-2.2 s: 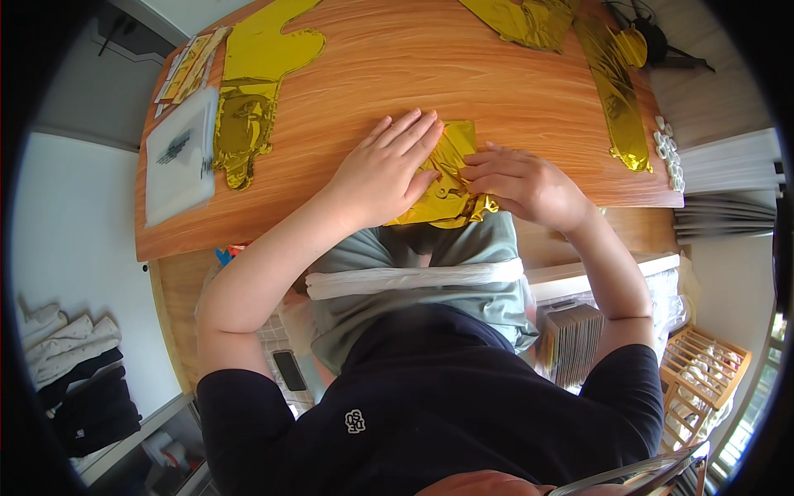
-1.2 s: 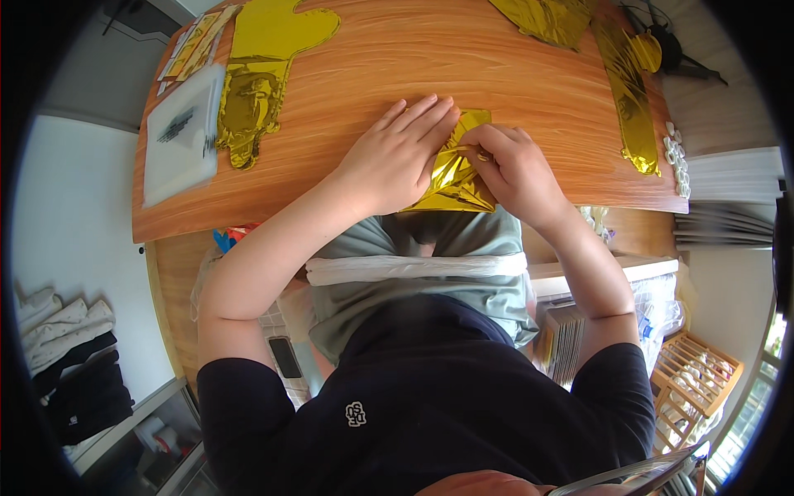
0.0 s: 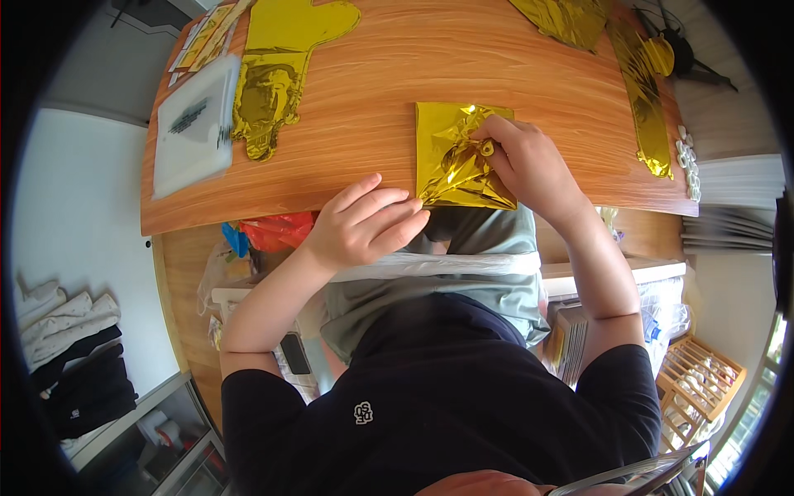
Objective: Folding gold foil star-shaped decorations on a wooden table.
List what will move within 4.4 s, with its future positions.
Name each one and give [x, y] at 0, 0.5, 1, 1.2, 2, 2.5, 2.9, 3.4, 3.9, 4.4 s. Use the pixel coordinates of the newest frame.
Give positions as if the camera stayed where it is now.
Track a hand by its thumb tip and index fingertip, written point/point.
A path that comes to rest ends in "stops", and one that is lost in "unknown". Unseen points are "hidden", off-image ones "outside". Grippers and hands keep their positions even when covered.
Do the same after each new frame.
folded gold foil balloon: [464, 155] [461, 145] [460, 145] [459, 146] [448, 185] [472, 126] [464, 130] [463, 133] [463, 131] [470, 132]
left hand: [411, 219]/[421, 214] [452, 211]/[450, 169] [470, 214]/[465, 160] [466, 210]/[463, 161] [418, 217]/[432, 190] [444, 150]/[453, 87] [444, 163]/[454, 108] [432, 177]/[457, 109] [428, 147]/[446, 69] [477, 166]/[477, 89]
right hand: [487, 145]/[482, 135] [485, 137]/[479, 124] [483, 122]/[488, 114] [485, 122]/[493, 114] [485, 219]/[476, 199] [499, 125]/[519, 81] [486, 131]/[488, 76] [466, 177]/[466, 92] [472, 190]/[467, 91] [472, 181]/[479, 87]

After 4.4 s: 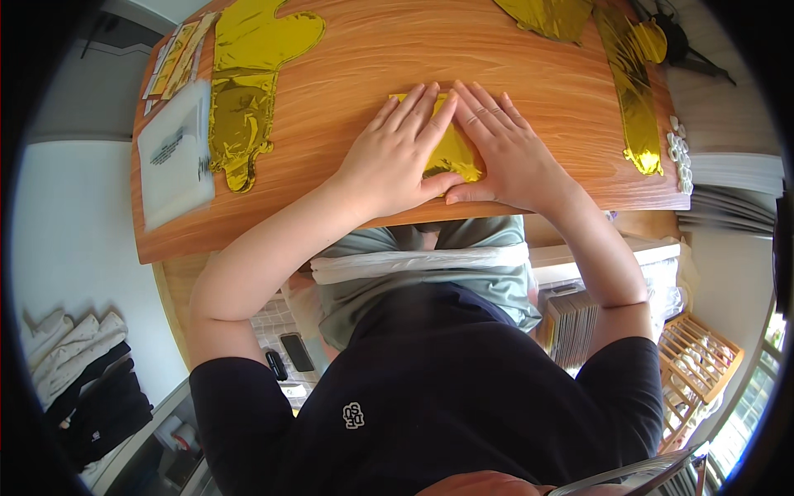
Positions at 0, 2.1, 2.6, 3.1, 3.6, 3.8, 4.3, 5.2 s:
folded gold foil balloon: [444, 143] [435, 145] [438, 134] stops
gray cardboard backing card: [174, 60] [174, 60] [174, 60] [173, 52] [161, 53] [143, 49] [230, 128] [320, 150]
left hand: [454, 175]/[449, 97] [429, 182]/[409, 86] [195, 64]/[186, 63] [210, 43]/[204, 50] [164, 56]/[166, 57] [136, 62]/[136, 56] [196, 149]/[196, 140] [273, 161]/[270, 145]
right hand: [448, 191]/[451, 94] [402, 161]/[437, 91] [401, 171]/[435, 88] unknown

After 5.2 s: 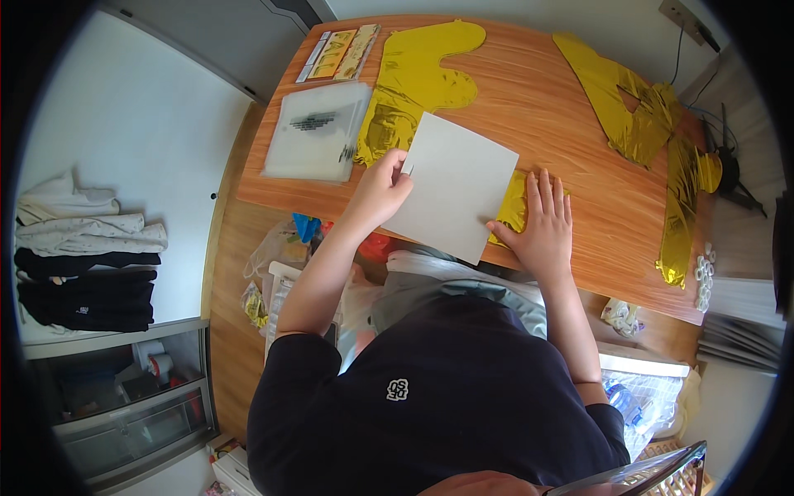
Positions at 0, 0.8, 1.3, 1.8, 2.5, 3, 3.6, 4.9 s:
folded gold foil balloon: [526, 211] [524, 211] hidden hidden [519, 210] [510, 191] [490, 178] [535, 244]
left hand: [404, 178]/[406, 165] [406, 172]/[409, 156] [378, 169]/[375, 158] [356, 238]/[352, 233] [281, 459]/[421, 441] [643, 410]/[675, 398] [686, 251]/[688, 249] [481, 274]/[488, 262]

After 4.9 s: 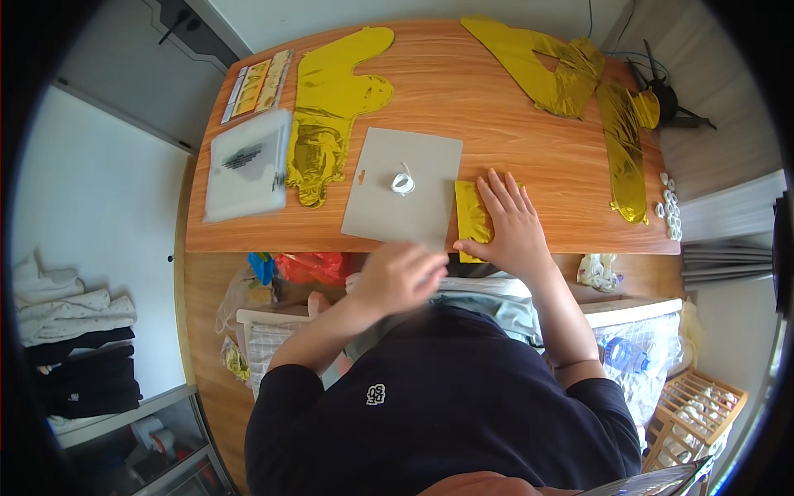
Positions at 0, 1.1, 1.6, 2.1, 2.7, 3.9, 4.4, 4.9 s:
folded gold foil balloon: [484, 222] hidden [434, 190] [436, 196] [439, 197] [421, 193] [391, 178] [376, 178]
left hand: [437, 266]/[441, 252] [378, 243]/[375, 215] [422, 216]/[417, 179] [450, 224]/[430, 173] [451, 226]/[427, 168] [422, 219]/[405, 166] [375, 209]/[369, 166] [375, 200]/[371, 167]

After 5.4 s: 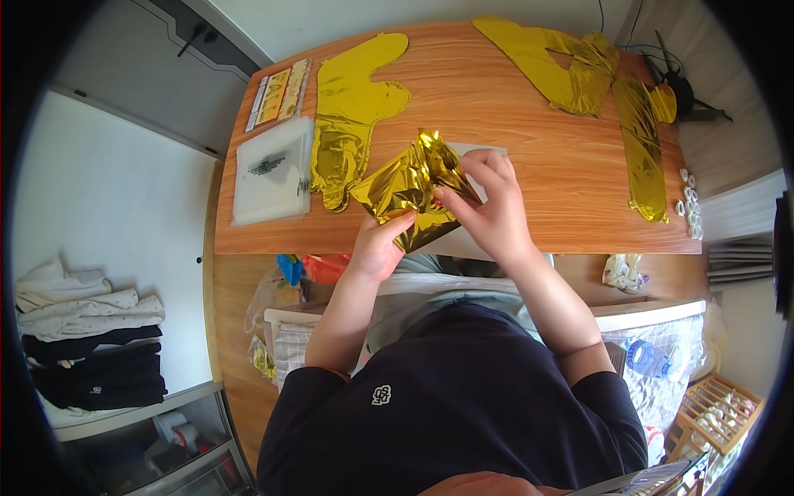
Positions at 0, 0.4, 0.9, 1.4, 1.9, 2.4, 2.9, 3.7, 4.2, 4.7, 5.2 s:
folded gold foil balloon: [414, 191] [412, 195] [411, 198] [412, 201] [420, 198] [417, 201] [411, 195] [410, 196] [410, 197] [410, 195] [451, 213]
left hand: [409, 213]/[414, 184] [413, 219]/[413, 188] [399, 205]/[408, 184] [404, 206]/[409, 184] [396, 198]/[406, 180] [393, 199]/[404, 178] [384, 195]/[392, 172] [377, 198]/[401, 175] [377, 200]/[402, 179] [380, 214]/[392, 186] [457, 249]/[463, 207]
right hand: [444, 194]/[451, 163] [435, 214]/[418, 190] [438, 223]/[418, 199] [435, 215]/[413, 185] [463, 184]/[465, 157] [452, 213]/[448, 213] [468, 210]/[460, 204] [475, 221]/[470, 209] [479, 222]/[472, 214] [476, 209]/[477, 188] [488, 216]/[490, 189]

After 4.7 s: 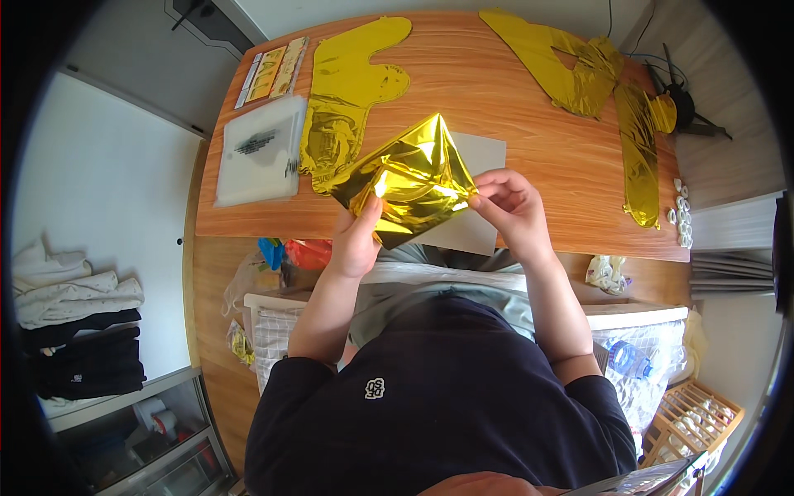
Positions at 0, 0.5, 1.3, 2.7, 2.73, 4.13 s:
folded gold foil balloon: [406, 182] [445, 203] [455, 205] [455, 203] [456, 202] [466, 178]
left hand: [374, 200]/[388, 171] [448, 241]/[457, 198] [431, 222]/[436, 165] [433, 239]/[439, 230] [431, 239]/[437, 229] [449, 160]/[443, 131]
right hand: [472, 201]/[475, 179] [484, 209]/[487, 182] [458, 225]/[466, 190] [442, 232]/[449, 179] [441, 236]/[448, 180] [445, 221]/[463, 155]

